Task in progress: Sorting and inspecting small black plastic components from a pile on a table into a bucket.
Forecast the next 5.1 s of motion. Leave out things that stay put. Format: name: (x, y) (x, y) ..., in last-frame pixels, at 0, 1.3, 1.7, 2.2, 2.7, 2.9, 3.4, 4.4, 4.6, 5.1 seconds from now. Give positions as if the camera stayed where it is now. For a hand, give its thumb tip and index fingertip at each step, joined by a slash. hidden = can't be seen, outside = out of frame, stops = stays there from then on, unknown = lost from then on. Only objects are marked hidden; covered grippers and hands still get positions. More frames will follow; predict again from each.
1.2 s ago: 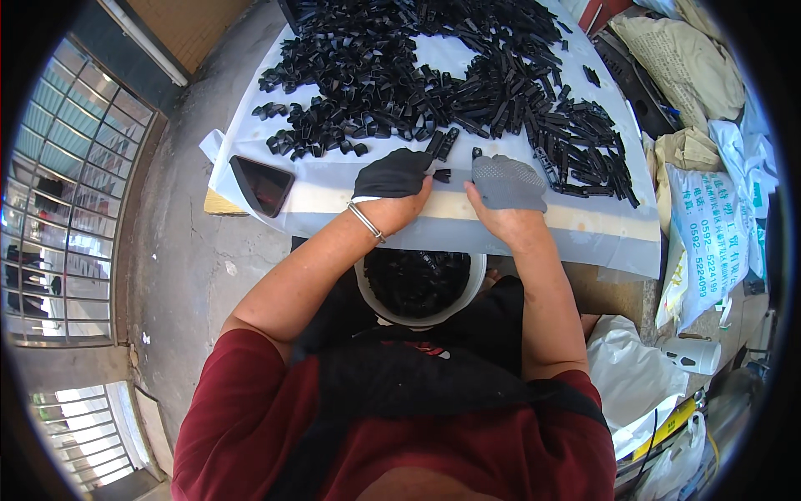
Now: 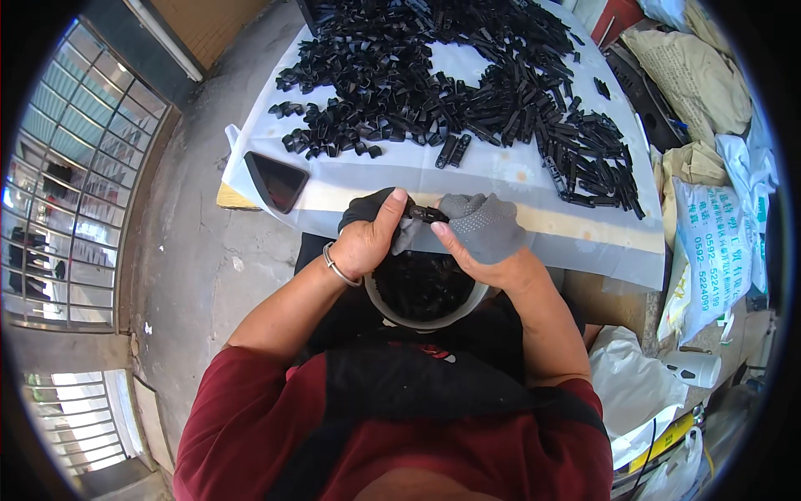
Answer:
long black plastic bar: (459, 150) (458, 156) (465, 161) (434, 183) (414, 228) (411, 235) (410, 226) (407, 221) hidden hidden
long black plastic bar: (446, 152) (446, 152) (446, 152) (446, 152) (446, 152) (446, 152) (446, 152) (446, 152) (392, 177) (392, 175)
curved black plastic clip: hidden hidden (404, 169) (401, 168) (403, 224) (398, 231) (401, 221) hidden hidden hidden
left hand: (401, 189)/(412, 211) (394, 159)/(392, 134) (369, 156)/(367, 141) (388, 167)/(391, 156) (399, 195)/(427, 211) (391, 202)/(419, 220) (390, 205)/(400, 212) (395, 199)/(396, 216) (382, 186)/(372, 195) (374, 163)/(365, 154)
right hand: (437, 228)/(442, 208) (470, 167)/(468, 153) (464, 172)/(468, 155) (432, 197)/(440, 173) (414, 240)/(410, 217) (411, 246)/(403, 222) (407, 237)/(411, 209) (409, 235)/(423, 223) (410, 233)/(415, 221) (410, 180)/(401, 161)

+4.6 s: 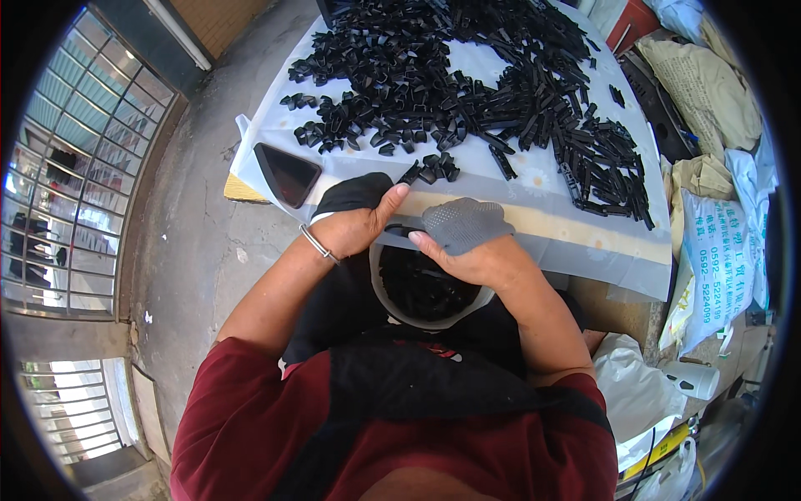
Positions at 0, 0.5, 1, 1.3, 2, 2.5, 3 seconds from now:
long black plastic bar: (408, 175) (406, 171) (428, 227) (442, 225) (430, 233) hidden hidden
curved black plastic clip: hidden (387, 158) (416, 222) (422, 217) hidden hidden hidden
long black plastic bar: (503, 163) (503, 163) (503, 163) (503, 163) (503, 163) (481, 167) (483, 191)
long black plastic bar: hidden hidden (500, 144) (500, 144) (500, 144) (482, 149) (474, 174)
left hand: (399, 185)/(386, 193) (390, 160)/(381, 151) (415, 213)/(428, 218) (413, 195)/(419, 210) (425, 217)/(419, 223) (434, 194)/(436, 173) (423, 207)/(427, 200)
right hand: (425, 234)/(431, 222) (427, 180)/(419, 159) (422, 238)/(428, 213) (443, 237)/(452, 211) (423, 251)/(435, 237) (492, 180)/(501, 169) (497, 202)/(501, 184)

